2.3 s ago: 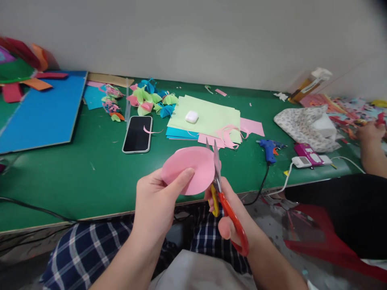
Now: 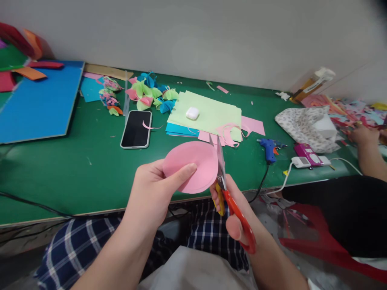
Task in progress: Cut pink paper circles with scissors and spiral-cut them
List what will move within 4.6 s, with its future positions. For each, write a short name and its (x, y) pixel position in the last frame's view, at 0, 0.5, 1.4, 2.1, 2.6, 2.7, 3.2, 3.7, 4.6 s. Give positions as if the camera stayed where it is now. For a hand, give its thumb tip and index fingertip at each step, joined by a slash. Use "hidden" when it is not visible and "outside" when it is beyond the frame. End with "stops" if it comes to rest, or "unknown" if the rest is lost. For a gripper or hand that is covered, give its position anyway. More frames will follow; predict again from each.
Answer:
pink paper circles: (190, 167) (189, 167) (187, 166) (186, 166) (185, 165) (185, 165) (184, 158) (185, 147) (169, 136)
red and yellow handled scissors: (224, 191) (225, 190) (226, 191) (228, 192) (228, 191) (228, 190) (227, 182) (228, 172) (200, 159)
left hand: (198, 164)/(191, 167) (197, 163)/(191, 167) (194, 163)/(189, 166) (197, 166)/(190, 166) (194, 163)/(188, 168) (193, 162)/(187, 167) (191, 154)/(186, 161) (192, 142)/(188, 150) (176, 133)/(173, 138)
right hand: (240, 240)/(212, 190) (243, 231)/(214, 189) (238, 236)/(215, 191) (238, 238)/(216, 191) (238, 236)/(218, 192) (237, 236)/(218, 192) (231, 220)/(219, 186) (227, 195)/(222, 176) (182, 163)/(186, 162)

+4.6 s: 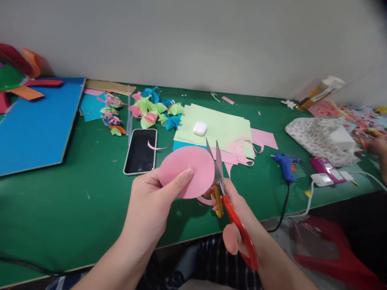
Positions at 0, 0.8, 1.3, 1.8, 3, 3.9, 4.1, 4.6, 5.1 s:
pink paper circles: (187, 172) (188, 172) (188, 172) (188, 172) (187, 174) (188, 180) (189, 180) (191, 183) (196, 186)
red and yellow handled scissors: (223, 196) (222, 196) (223, 196) hidden (230, 200) (238, 203) (242, 204) (250, 206) (246, 204)
left hand: (195, 169)/(190, 172) (195, 169)/(192, 173) (195, 168)/(190, 171) (195, 168)/(190, 172) (194, 172)/(190, 175) (197, 178)/(193, 182) (197, 180)/(193, 182) (199, 180)/(193, 187) (203, 184)/(197, 190)
right hand: (206, 209)/(203, 193) (226, 229)/(209, 195) (205, 194)/(203, 189) unknown

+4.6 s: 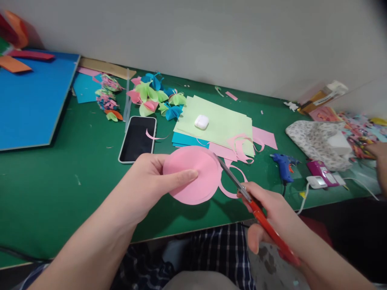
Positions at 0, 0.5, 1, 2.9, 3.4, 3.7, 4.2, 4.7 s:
pink paper circles: (192, 175) (197, 178) (200, 182) (207, 190) (209, 194) (210, 196) (206, 194) (214, 209)
red and yellow handled scissors: (250, 202) (245, 200) (244, 199) (266, 209) (270, 212) (272, 213) (277, 216) (244, 187)
left hand: (201, 172)/(193, 179) (205, 177)/(197, 183) (209, 180)/(200, 188) (217, 189)/(206, 197) (216, 194)/(205, 203) (216, 194)/(201, 203) (211, 192)/(193, 202) (213, 209)/(201, 212)
right hand: (234, 194)/(247, 206) (226, 203)/(231, 201) (227, 228)/(233, 199) (246, 227)/(265, 217) (252, 225)/(263, 221) (256, 223)/(266, 223) (273, 238)/(265, 216) (223, 200)/(230, 185)

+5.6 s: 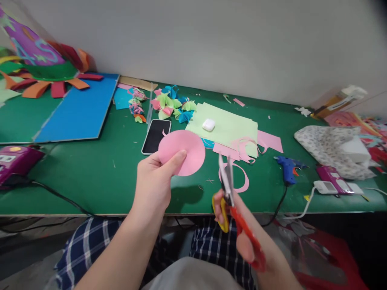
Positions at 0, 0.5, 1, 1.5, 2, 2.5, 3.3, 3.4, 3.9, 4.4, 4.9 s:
pink paper circles: (182, 153) (187, 165) (191, 169) (194, 172) (199, 175) (198, 175) (198, 174) (198, 174) (198, 173) (200, 173) (202, 174)
red and yellow handled scissors: (231, 207) (220, 209) (220, 208) (221, 208) (224, 203) (225, 203) (227, 201) (227, 201) (230, 203) stops
left hand: (187, 151)/(182, 152) (192, 160)/(186, 161) (196, 166)/(190, 169) (198, 168)/(192, 169) (203, 171)/(197, 174) (204, 171)/(197, 174) (204, 171)/(196, 177) (204, 170)/(196, 177) (204, 170)/(197, 174) (207, 168)/(201, 170) (208, 170)/(203, 171)
right hand: (242, 239)/(217, 197) (229, 255)/(204, 203) unknown

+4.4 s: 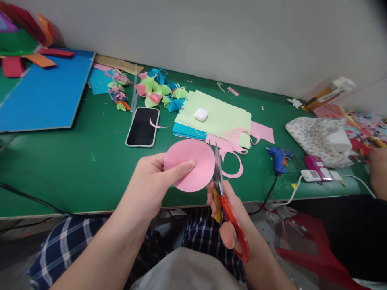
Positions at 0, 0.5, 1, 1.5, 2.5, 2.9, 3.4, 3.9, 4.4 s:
pink paper circles: (189, 165) (192, 166) (192, 166) (192, 164) (193, 164) (192, 164) (194, 165) (198, 169) (198, 170)
red and yellow handled scissors: (221, 197) (223, 195) (224, 195) (228, 195) (233, 197) (235, 197) (235, 197) stops
left hand: (197, 160)/(191, 162) (198, 162)/(194, 163) (199, 161)/(195, 163) (203, 161)/(196, 165) (202, 164)/(196, 165) (203, 165)/(195, 166) (204, 164)/(196, 169) (209, 167)/(200, 172) (208, 169)/(201, 172)
right hand: (222, 223)/(206, 190) (229, 233)/(206, 190) (222, 225)/(209, 193) (225, 221)/(214, 194) (234, 234)/(222, 195) (232, 231)/(226, 196) (223, 219)/(222, 192) (215, 208)/(219, 188) (246, 224)/(223, 189)

